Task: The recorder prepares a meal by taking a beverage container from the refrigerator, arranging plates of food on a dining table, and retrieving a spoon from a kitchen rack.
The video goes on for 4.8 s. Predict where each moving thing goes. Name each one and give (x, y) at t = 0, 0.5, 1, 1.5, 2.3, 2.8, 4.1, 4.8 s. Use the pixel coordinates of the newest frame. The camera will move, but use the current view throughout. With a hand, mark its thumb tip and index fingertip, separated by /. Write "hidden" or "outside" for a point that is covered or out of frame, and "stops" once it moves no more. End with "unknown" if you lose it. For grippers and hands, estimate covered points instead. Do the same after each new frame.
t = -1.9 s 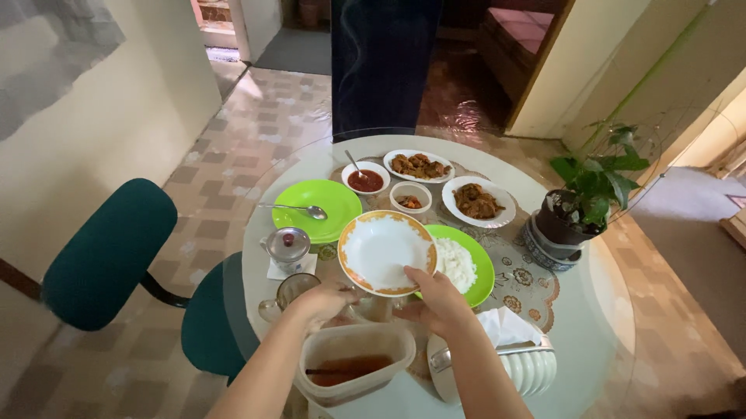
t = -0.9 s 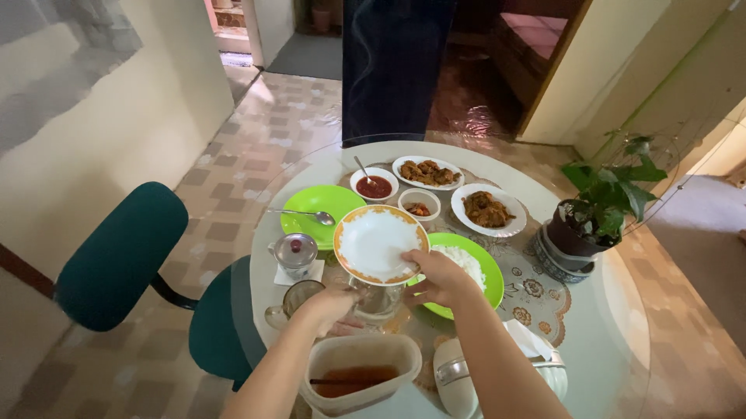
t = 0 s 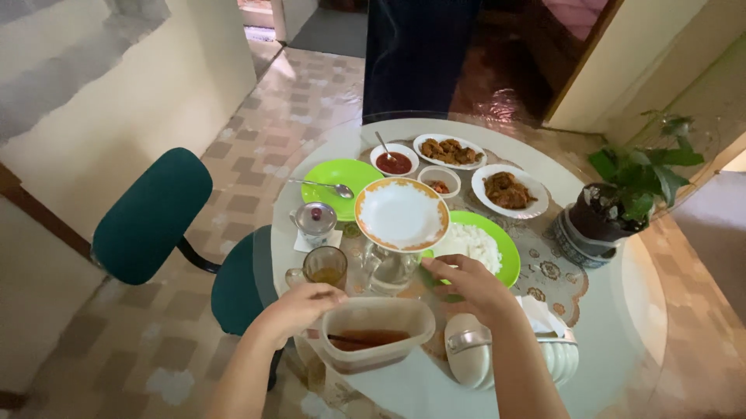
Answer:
translucent plastic container of tea: (373, 333) (377, 330) (385, 328) (396, 333) stops
green plate of rice: (472, 250) (472, 250) (472, 250) (472, 250) (460, 260) (462, 256) (480, 246) (480, 246)
left hand: (344, 297)/(345, 303) (348, 296)/(350, 292) (359, 293)/(360, 289) (426, 290)/(419, 276) (450, 283)/(441, 278) (452, 279)/(441, 280) (291, 332)/(292, 284) outside
right hand: (429, 260)/(435, 266) (429, 306)/(427, 307) (439, 310)/(436, 315) (489, 283)/(483, 278) (502, 280)/(497, 281) (506, 273)/(499, 274) (444, 270)/(436, 240) (128, 411)/(130, 361)

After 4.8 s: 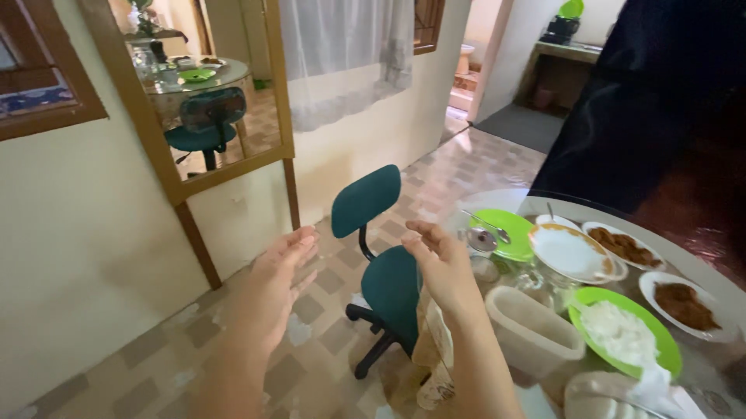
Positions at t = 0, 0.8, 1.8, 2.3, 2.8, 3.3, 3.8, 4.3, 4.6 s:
left hand: (304, 243)/(313, 234) (264, 171)/(268, 173) (282, 104)/(288, 109) (309, 78)/(312, 84) (355, 73)/(358, 79) (394, 59)/(396, 64) (429, 42)/(429, 47) (460, 38)/(459, 41) (478, 34)/(478, 37)
right hand: (409, 239)/(407, 224) (335, 155)/(337, 154) (339, 115)/(344, 118) (356, 90)/(359, 92) (380, 84)/(390, 89) (414, 70)/(428, 74) (449, 52)/(463, 55) (478, 47)/(490, 49) (495, 44)/(508, 45)

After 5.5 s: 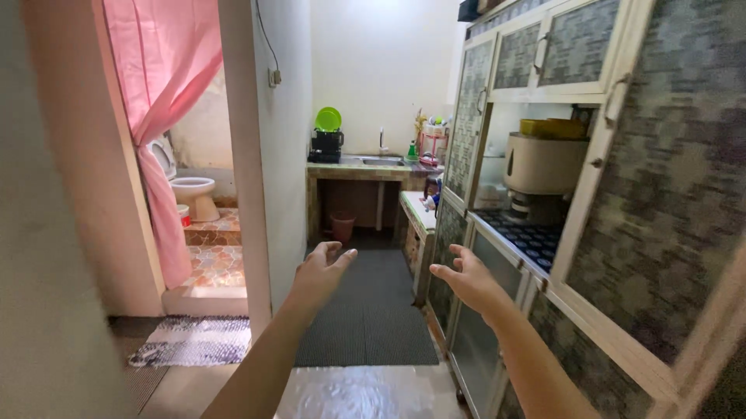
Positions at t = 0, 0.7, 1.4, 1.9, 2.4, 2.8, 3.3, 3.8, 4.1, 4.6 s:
left hand: (352, 251)/(336, 245) (356, 174)/(345, 172) (366, 150)/(352, 148) (369, 138)/(358, 136) (375, 132)/(366, 131) (383, 126)/(376, 126) (392, 116)/(388, 115) (408, 120)/(406, 118) (415, 119)/(414, 119) (436, 120)/(437, 118)
right hand: (434, 265)/(456, 247) (398, 179)/(416, 173) (394, 155)/(411, 146) (396, 143)/(412, 135) (404, 136)/(415, 132) (409, 133)/(418, 129) (420, 128)/(431, 124) (433, 123)/(442, 121) (442, 118)/(445, 119) (446, 120)/(448, 120)

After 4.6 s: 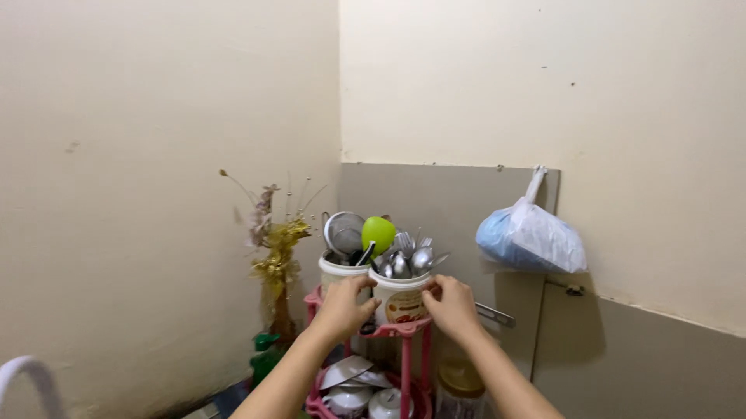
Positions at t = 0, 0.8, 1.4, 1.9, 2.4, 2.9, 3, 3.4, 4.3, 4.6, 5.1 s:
metal spoon with ornate handle: hidden hidden (434, 260) (434, 258) (435, 253) (446, 216) (446, 210) (421, 224) (429, 222) (439, 227) (449, 227)
left hand: (378, 301)/(374, 283) (412, 279)/(392, 275) (417, 279)/(397, 267) (420, 279)/(398, 272) (420, 279)/(400, 277) (421, 279)/(401, 274) (422, 278)/(400, 270) (423, 278)/(390, 265) (421, 279)/(395, 265) (427, 282)/(402, 254) (427, 279)/(403, 254)
right hand: (426, 290)/(428, 284) (448, 250)/(448, 247) (442, 257)/(447, 255) (432, 258)/(441, 263) (440, 245)/(442, 248) (467, 198)/(458, 200) (466, 194)/(458, 195) (432, 212)/(434, 207) (436, 209)/(441, 205) (447, 214)/(453, 210) (460, 213)/(464, 210)

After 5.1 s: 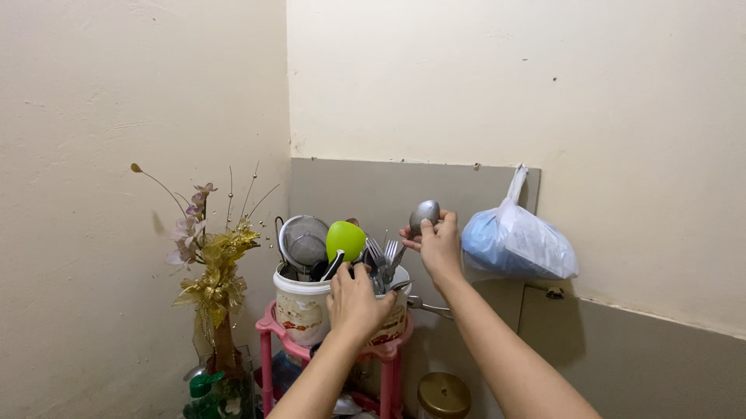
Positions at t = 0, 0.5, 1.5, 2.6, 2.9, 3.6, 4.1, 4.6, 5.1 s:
metal spoon with ornate handle: (414, 234) (407, 226) (516, 281) hidden hidden hidden hidden hidden hidden
left hand: (393, 296)/(363, 267) (364, 262)/(364, 255) (510, 290)/(512, 295) unknown
right hand: (427, 219)/(430, 214) (431, 207)/(427, 203) (534, 266)/(525, 275) unknown

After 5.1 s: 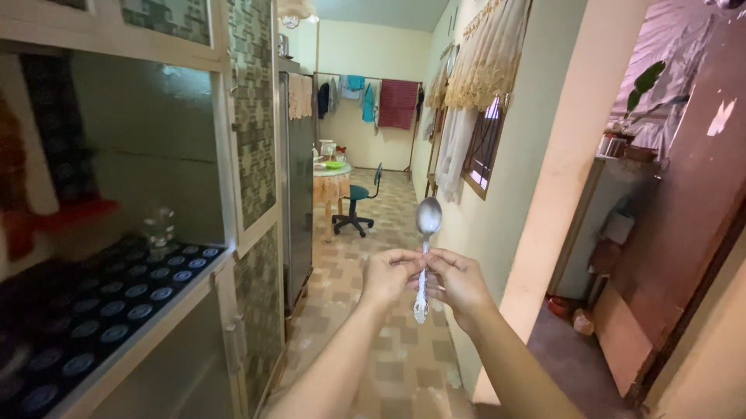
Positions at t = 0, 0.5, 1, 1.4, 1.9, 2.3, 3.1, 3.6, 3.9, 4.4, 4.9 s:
metal spoon with ornate handle: (424, 255) (409, 212) (413, 196) (413, 191) (412, 181) (403, 167) (408, 162) (403, 159) (400, 157) (394, 155) (384, 153)
left hand: (420, 261)/(423, 258) (406, 216)/(408, 215) (411, 201)/(411, 199) (411, 195)/(413, 194) (410, 185)/(412, 184) (401, 170)/(404, 170) (407, 165)/(408, 165) (402, 161)/(403, 161) (399, 158)/(400, 159) (394, 156)/(394, 157) (383, 154)/(383, 154)
right hand: (429, 256)/(417, 255) (412, 209)/(404, 210) (416, 194)/(410, 195) (415, 189)/(410, 190) (414, 178)/(410, 180) (404, 166)/(400, 168) (409, 161)/(406, 162) (404, 158)/(401, 159) (401, 155)/(399, 156) (395, 154)/(393, 155) (384, 152)/(382, 153)

